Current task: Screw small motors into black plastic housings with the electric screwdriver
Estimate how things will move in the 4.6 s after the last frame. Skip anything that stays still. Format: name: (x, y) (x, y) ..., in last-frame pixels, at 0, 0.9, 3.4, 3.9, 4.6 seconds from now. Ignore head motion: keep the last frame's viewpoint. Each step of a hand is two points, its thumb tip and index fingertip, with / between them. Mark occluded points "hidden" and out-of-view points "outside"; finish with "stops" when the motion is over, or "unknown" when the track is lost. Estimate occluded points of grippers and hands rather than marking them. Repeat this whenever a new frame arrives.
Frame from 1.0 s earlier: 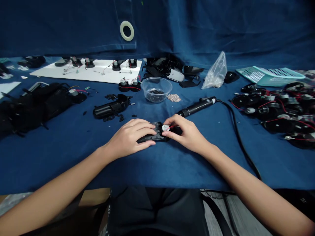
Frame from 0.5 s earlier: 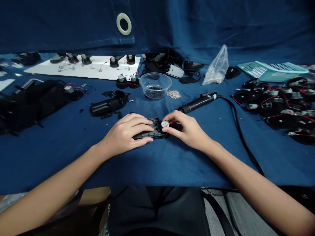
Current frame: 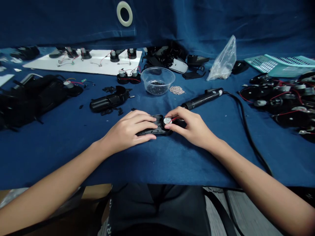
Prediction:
black plastic housing with motor: (158, 126) (158, 125) (171, 119) (169, 119) (170, 124)
black corded electric screwdriver: (202, 100) (202, 100) hidden (218, 79) (215, 90)
left hand: (154, 137)/(157, 127) (157, 138)/(159, 128) (169, 127)/(157, 122) (171, 133)/(160, 113) (160, 137)/(163, 117)

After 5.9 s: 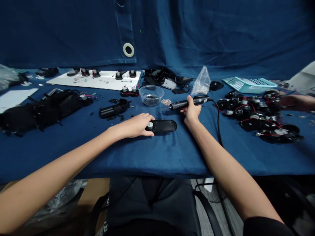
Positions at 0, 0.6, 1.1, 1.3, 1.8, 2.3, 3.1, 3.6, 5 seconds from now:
black corded electric screwdriver: (188, 103) (187, 103) (187, 102) (187, 102) (188, 101) (189, 100) (188, 101) (186, 102) (181, 104)
left hand: (154, 135)/(155, 123) (153, 136)/(155, 121) (156, 134)/(155, 120) (155, 134)/(154, 121) (157, 129)/(154, 117) (150, 104)/(150, 101) (155, 97)/(152, 98) (151, 98)/(154, 98) (160, 108)/(159, 108)

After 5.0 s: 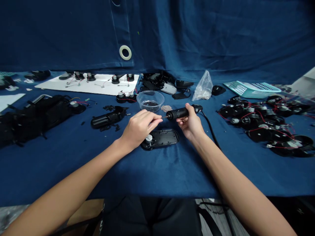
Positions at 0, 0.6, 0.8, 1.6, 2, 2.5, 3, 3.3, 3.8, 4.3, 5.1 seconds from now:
black plastic housing with motor: (160, 138) (160, 138) (160, 138) (160, 138) (160, 138) (166, 134) stops
black corded electric screwdriver: (183, 113) (181, 113) (179, 113) (184, 113) (195, 107) (232, 60) (195, 80) (190, 81) (186, 83) (174, 85) (170, 84)
small screw: (161, 118) (160, 117) (160, 117) (160, 118) (171, 112) (165, 113) hidden hidden hidden hidden hidden
left hand: (161, 121)/(159, 120) (159, 120)/(160, 118) (162, 123)/(161, 112) (157, 119)/(156, 120) (162, 136)/(158, 115) (160, 144)/(161, 127) (160, 143)/(161, 127) (160, 143)/(160, 128) stops
right hand: (186, 104)/(183, 112) (184, 104)/(180, 112) (182, 104)/(178, 112) (186, 104)/(182, 112) (205, 97)/(198, 104) (214, 60)/(218, 61) (174, 83)/(182, 85) (170, 86)/(178, 87) (168, 93)/(171, 88) (154, 99)/(161, 97) (153, 98)/(155, 99)

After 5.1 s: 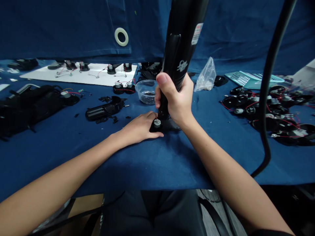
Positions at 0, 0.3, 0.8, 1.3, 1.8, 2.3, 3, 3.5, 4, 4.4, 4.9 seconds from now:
black plastic housing with motor: (168, 125) (168, 125) (169, 125) (169, 125) (169, 125) (169, 125) (168, 125) (168, 125) (168, 125) (168, 125) (162, 122)
black corded electric screwdriver: (179, 56) (181, 55) (182, 55) (181, 56) (183, 57) (180, 58) (181, 60) (181, 59) (183, 62) (172, 59) (205, 103)
left hand: (164, 135)/(160, 120) (164, 135)/(160, 120) (164, 135)/(160, 121) (164, 135)/(160, 120) (164, 135)/(160, 121) (164, 135)/(162, 118) (164, 135)/(160, 120) (164, 136)/(160, 120) (164, 136)/(162, 118) (165, 136)/(162, 115) (154, 134)/(152, 112)
right hand: (157, 75)/(159, 81) (160, 71)/(162, 82) (162, 69)/(164, 80) (159, 73)/(164, 83) (163, 72)/(167, 81) (160, 77)/(159, 82) (163, 73)/(162, 83) (163, 73)/(165, 84) (163, 75)/(163, 85) (149, 68)/(154, 79) (200, 94)/(203, 98)

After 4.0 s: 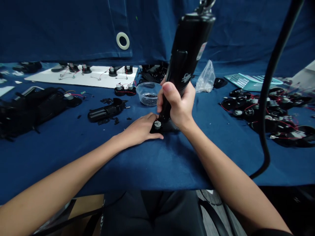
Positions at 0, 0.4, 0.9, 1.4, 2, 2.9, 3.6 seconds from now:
black plastic housing with motor: (168, 127) (168, 126) (163, 123) (163, 128) (166, 132) (175, 128) (115, 83)
black corded electric screwdriver: (182, 67) (172, 65) (204, 105) (203, 110) (197, 114) stops
left hand: (164, 137)/(162, 120) (165, 137)/(163, 116) (154, 135)/(153, 114) (132, 125)/(142, 127) (155, 132)/(145, 122) (139, 130)/(147, 113) (74, 74)/(89, 63)
right hand: (164, 80)/(164, 88) (151, 75)/(155, 83) (199, 97)/(202, 100) (190, 110)/(197, 116) (189, 137)/(188, 144) (202, 130)/(198, 137) (149, 74)/(135, 76)

